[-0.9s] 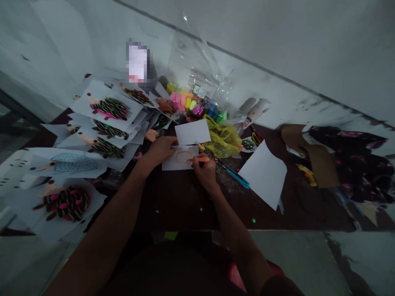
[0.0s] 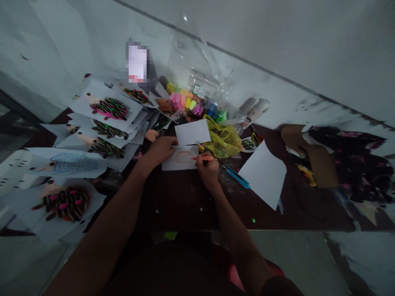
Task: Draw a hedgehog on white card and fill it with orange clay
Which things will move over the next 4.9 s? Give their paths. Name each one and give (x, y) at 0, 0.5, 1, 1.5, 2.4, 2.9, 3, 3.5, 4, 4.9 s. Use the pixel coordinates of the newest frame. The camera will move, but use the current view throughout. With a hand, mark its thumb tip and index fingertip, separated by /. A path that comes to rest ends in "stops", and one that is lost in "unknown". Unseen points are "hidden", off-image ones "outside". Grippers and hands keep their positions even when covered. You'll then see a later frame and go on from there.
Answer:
orange pen: (204, 159) (204, 159) (203, 159) (205, 159) (199, 160) (199, 160) (199, 160) (197, 161) (195, 160) (194, 161)

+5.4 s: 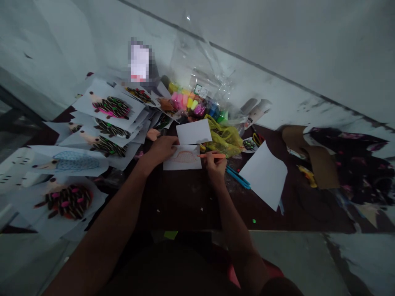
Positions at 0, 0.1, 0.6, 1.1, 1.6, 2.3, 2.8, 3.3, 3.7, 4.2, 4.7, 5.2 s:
orange pen: (212, 155) (213, 156) (213, 156) (201, 162) (208, 158) (196, 163) (186, 165) (187, 165) (193, 162) (217, 157) (212, 159) (209, 159)
right hand: (207, 151)/(206, 158) (209, 150)/(208, 158) (209, 151)/(207, 159) (194, 159)/(194, 165) (203, 154)/(202, 159) (191, 159)/(189, 164) (181, 162)/(178, 167) (181, 162)/(179, 167) (189, 158)/(187, 165) (213, 151)/(210, 163) (207, 159)/(211, 166) (207, 161)/(212, 165)

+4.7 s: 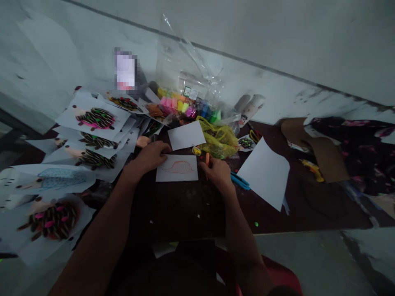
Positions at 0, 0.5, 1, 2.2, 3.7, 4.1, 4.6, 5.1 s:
orange pen: (207, 161) (204, 161) (204, 162) (199, 163) (193, 172) stops
left hand: (163, 156)/(170, 154) (164, 156)/(170, 154) (170, 158)/(173, 156) (170, 157)/(171, 157) (167, 173)/(176, 158) stops
right hand: (202, 162)/(206, 168) (202, 164)/(208, 168) (204, 159)/(208, 165) (198, 159)/(200, 164) (187, 170)/(185, 174) stops

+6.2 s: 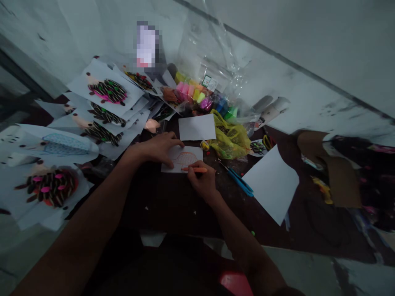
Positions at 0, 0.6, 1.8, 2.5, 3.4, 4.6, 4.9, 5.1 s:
orange pen: (195, 169) (196, 169) (197, 168) (197, 167) (204, 164) (204, 167) stops
right hand: (190, 167)/(188, 172) (191, 166)/(189, 171) (191, 166)/(190, 172) (192, 165)/(190, 170) (199, 161)/(196, 166) (199, 165)/(196, 169) stops

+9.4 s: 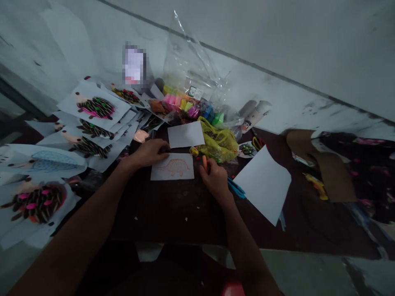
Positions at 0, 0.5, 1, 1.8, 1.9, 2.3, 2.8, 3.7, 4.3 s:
orange pen: (205, 164) (206, 167) (206, 165) hidden hidden hidden hidden (208, 173) (208, 173)
small yellow clay packet: (194, 151) (194, 151) (194, 151) (194, 151) (194, 151) (195, 150) (194, 151) (176, 145) (180, 143)
left hand: (167, 154)/(169, 152) (167, 154)/(168, 153) (166, 154)/(169, 153) (168, 156)/(172, 157) (169, 156)/(172, 157) (170, 152)/(174, 155) (171, 148)/(175, 150) (177, 142)/(175, 143) (177, 143)/(176, 139)
right hand: (201, 166)/(204, 166) (204, 168)/(207, 169) (205, 166)/(208, 166) (206, 165)/(207, 165) (205, 163)/(205, 164) (197, 152)/(197, 150) (196, 153)/(197, 149) (170, 146)/(178, 150) (178, 143)/(183, 146)

